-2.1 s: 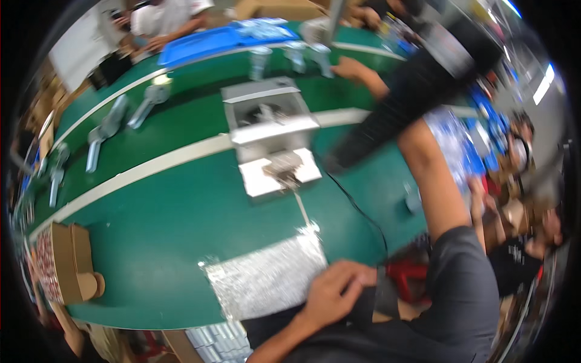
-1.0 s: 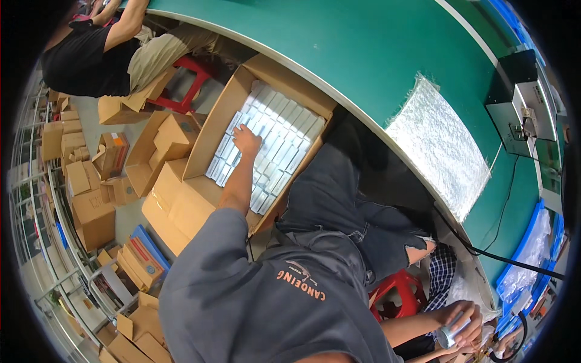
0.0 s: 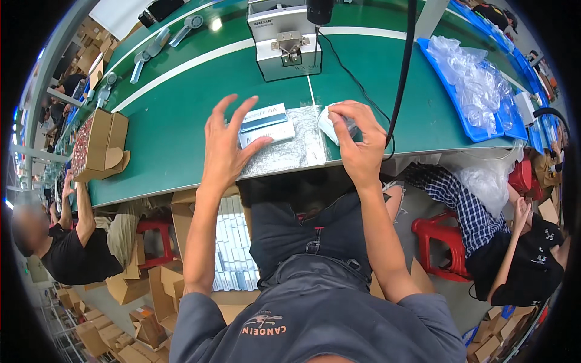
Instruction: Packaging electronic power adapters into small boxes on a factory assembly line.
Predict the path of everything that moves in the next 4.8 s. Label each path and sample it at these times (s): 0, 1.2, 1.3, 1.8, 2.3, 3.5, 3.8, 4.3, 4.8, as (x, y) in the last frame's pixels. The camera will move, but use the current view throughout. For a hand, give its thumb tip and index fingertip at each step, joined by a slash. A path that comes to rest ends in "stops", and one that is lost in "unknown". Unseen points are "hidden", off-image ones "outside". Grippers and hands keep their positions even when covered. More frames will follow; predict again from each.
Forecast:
light blue round fan head: (334, 124) (356, 119) (346, 118) (337, 118) (337, 118) (340, 197) (366, 190) outside outside
light blue fan handle: (269, 134) (373, 88) (366, 91) (357, 97) (355, 96) (391, 200) (405, 184) outside outside
left hand: (265, 136)/(255, 106) (347, 128)/(330, 76) (356, 136)/(335, 94) (353, 137)/(345, 98) (356, 137)/(347, 100) (351, 219)/(365, 183) (360, 213)/(366, 172) (275, 154)/(267, 126) (269, 148)/(263, 125)
right hand: (333, 117)/(333, 109) (348, 109)/(361, 93) (347, 111)/(359, 91) (351, 113)/(353, 94) (352, 113)/(352, 95) (391, 159)/(361, 197) (402, 192)/(391, 174) (387, 1)/(384, 8) (344, 21)/(346, 17)

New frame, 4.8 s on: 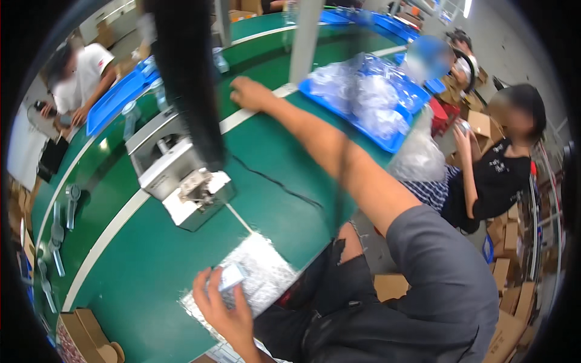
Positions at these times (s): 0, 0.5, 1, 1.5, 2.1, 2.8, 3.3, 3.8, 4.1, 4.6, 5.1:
light blue fan handle: (228, 278) (234, 278) (236, 280) (252, 300) stops
clear plastic bag: hidden hidden (394, 99) (388, 84) (317, 169) (346, 93) (364, 75) (379, 108) (356, 122) (294, 181) (295, 221)
clear round plastic cover: hidden hidden hidden hidden hidden hidden hidden hidden (361, 123) (303, 166) (290, 195)
left hand: (240, 288)/(222, 273) (231, 281)/(218, 267) (234, 280)/(220, 266) (237, 299)/(226, 297) (331, 184)/(311, 150) (341, 72)/(332, 69) (351, 54)/(360, 49) (395, 105)/(386, 91) (360, 101)/(354, 101) (271, 140)/(274, 148) (254, 173)/(283, 173)
right hand: (231, 93)/(232, 87) (271, 110)/(267, 105) (391, 101)/(394, 95) (397, 72)/(398, 71) (331, 142)/(321, 140) (353, 91)/(346, 83) (400, 123)/(401, 115) (390, 114)/(384, 115) (378, 125)/(371, 125) (323, 199)/(310, 149) (304, 226)/(292, 175)

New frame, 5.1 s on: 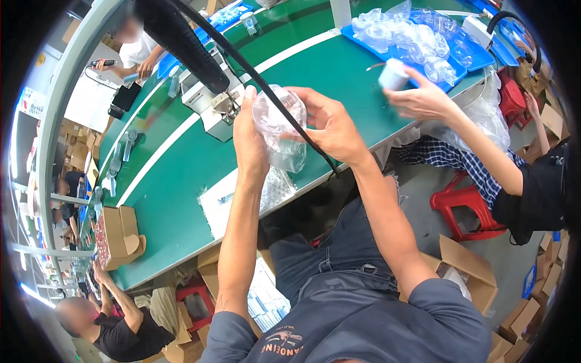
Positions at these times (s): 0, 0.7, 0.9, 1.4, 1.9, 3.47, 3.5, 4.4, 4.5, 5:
clear plastic bag: (282, 134) (321, 113) (319, 115) (314, 115) (309, 111) (321, 118) (320, 119) (325, 122) (325, 123) (354, 62)
clear plastic bag: hidden hidden hidden (419, 55) (430, 28) (438, 48) (436, 48) (446, 53) (446, 52) (438, 57)
clear round plastic cover: (278, 111) (332, 56) (401, 33) hidden hidden hidden hidden hidden hidden hidden
left hand: (246, 93)/(276, 95) (314, 61)/(309, 71) (328, 53)/(314, 67) (312, 68)/(305, 76) (301, 98)/(313, 94) (323, 101)/(327, 101) (325, 101)/(327, 101) (323, 102)/(328, 104) (323, 103)/(329, 105) (380, 68)/(372, 66)
right hand: (284, 136)/(279, 94) (336, 77)/(334, 53) (410, 38)/(407, 30) (417, 42)/(420, 41) (443, 16)/(444, 20) (444, 38)/(447, 34) (443, 42)/(447, 36) (446, 37)/(442, 33) (444, 37)/(440, 33) (443, 34)/(442, 36)

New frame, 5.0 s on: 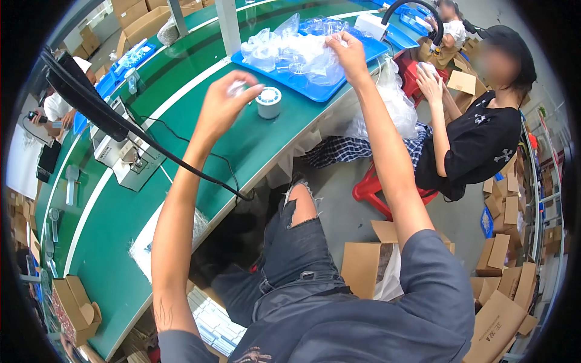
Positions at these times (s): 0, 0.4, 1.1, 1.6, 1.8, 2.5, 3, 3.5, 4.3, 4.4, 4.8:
light blue fan handle: (152, 242) (152, 242) (152, 242) (152, 242) (152, 242) (152, 242) (152, 242) (152, 242) (157, 243) (159, 245) (143, 233)
light blue round fan head: (269, 102) (269, 102) (269, 102) (269, 102) (269, 102) (269, 102) (269, 102) (269, 102) (216, 94) (190, 94) (174, 199)
clear plastic bag: (238, 89) (284, 66) (133, 173) (121, 178) (122, 179) (159, 166) (155, 168) (154, 172) (143, 185) stops
clear plastic bag: (323, 62) (308, 70) hidden hidden hidden hidden hidden hidden hidden hidden hidden
left hand: (261, 88)/(255, 88) (273, 50)/(289, 52) (198, 116)/(193, 118) (180, 137)/(175, 119) (180, 136)/(178, 119) (140, 204)/(140, 198) (136, 244)/(135, 240) (131, 249)/(129, 245) (166, 242)/(152, 225) (167, 245)/(154, 226) (160, 229)/(149, 222)
right hand: (326, 38)/(326, 41) (317, 43)/(317, 35) (195, 117)/(186, 104) (195, 125)/(189, 121) (197, 120)/(194, 116) (175, 150)/(171, 145) (175, 148)/(174, 147) (168, 149)/(171, 141) (223, 74)/(222, 73) (216, 66)/(213, 67) (163, 165)/(161, 163)

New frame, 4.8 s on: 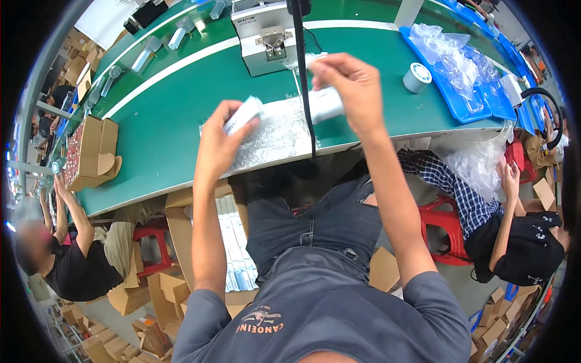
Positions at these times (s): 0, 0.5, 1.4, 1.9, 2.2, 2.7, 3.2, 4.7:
light blue fan handle: (243, 115) (255, 59) (334, 77) (327, 77) (329, 73) (328, 70) (342, 70) hidden
light blue round fan head: (326, 103) (327, 106) (330, 109) (325, 110) (328, 107) (342, 106) (313, 108) hidden
left hand: (257, 123)/(247, 111) (249, 53)/(251, 47) (333, 125)/(308, 84) (328, 123)/(319, 83) (341, 117)/(323, 88) (337, 110)/(319, 85) (313, 111)/(305, 83) (245, 236)/(237, 233)
right hand: (316, 68)/(313, 65) (276, 95)/(278, 87) (329, 91)/(326, 67) (328, 91)/(316, 67) (330, 87)/(327, 60) (355, 97)/(355, 100) (349, 57)/(351, 58) (418, 82)/(423, 65)

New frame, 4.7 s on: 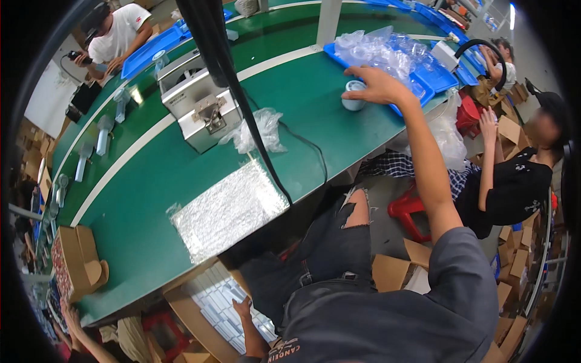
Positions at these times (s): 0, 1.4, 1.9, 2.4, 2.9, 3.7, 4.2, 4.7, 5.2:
light blue round fan head: (354, 95) (318, 122) (311, 127) (320, 152) (317, 153) (328, 149) (327, 148) (335, 129) (317, 153)
light blue fan handle: hidden (183, 183) (247, 140) (283, 98) (300, 103) (347, 124) (348, 125) (364, 105) (342, 119)
left hand: (246, 295)/(237, 294) (191, 195)/(177, 162) (256, 154)/(244, 131) (292, 98)/(291, 91) (313, 107)/(305, 102) (339, 166)/(334, 126) (339, 162)/(335, 130) (352, 145)/(341, 113) (288, 130)/(293, 127)
right hand: (349, 94)/(348, 74) (332, 103)/(326, 103) (320, 115)/(316, 108) (319, 133)/(317, 126) (321, 132)/(329, 119) (344, 139)/(342, 114) (374, 131)/(377, 116) (371, 145)/(365, 133) (343, 85)/(343, 98)

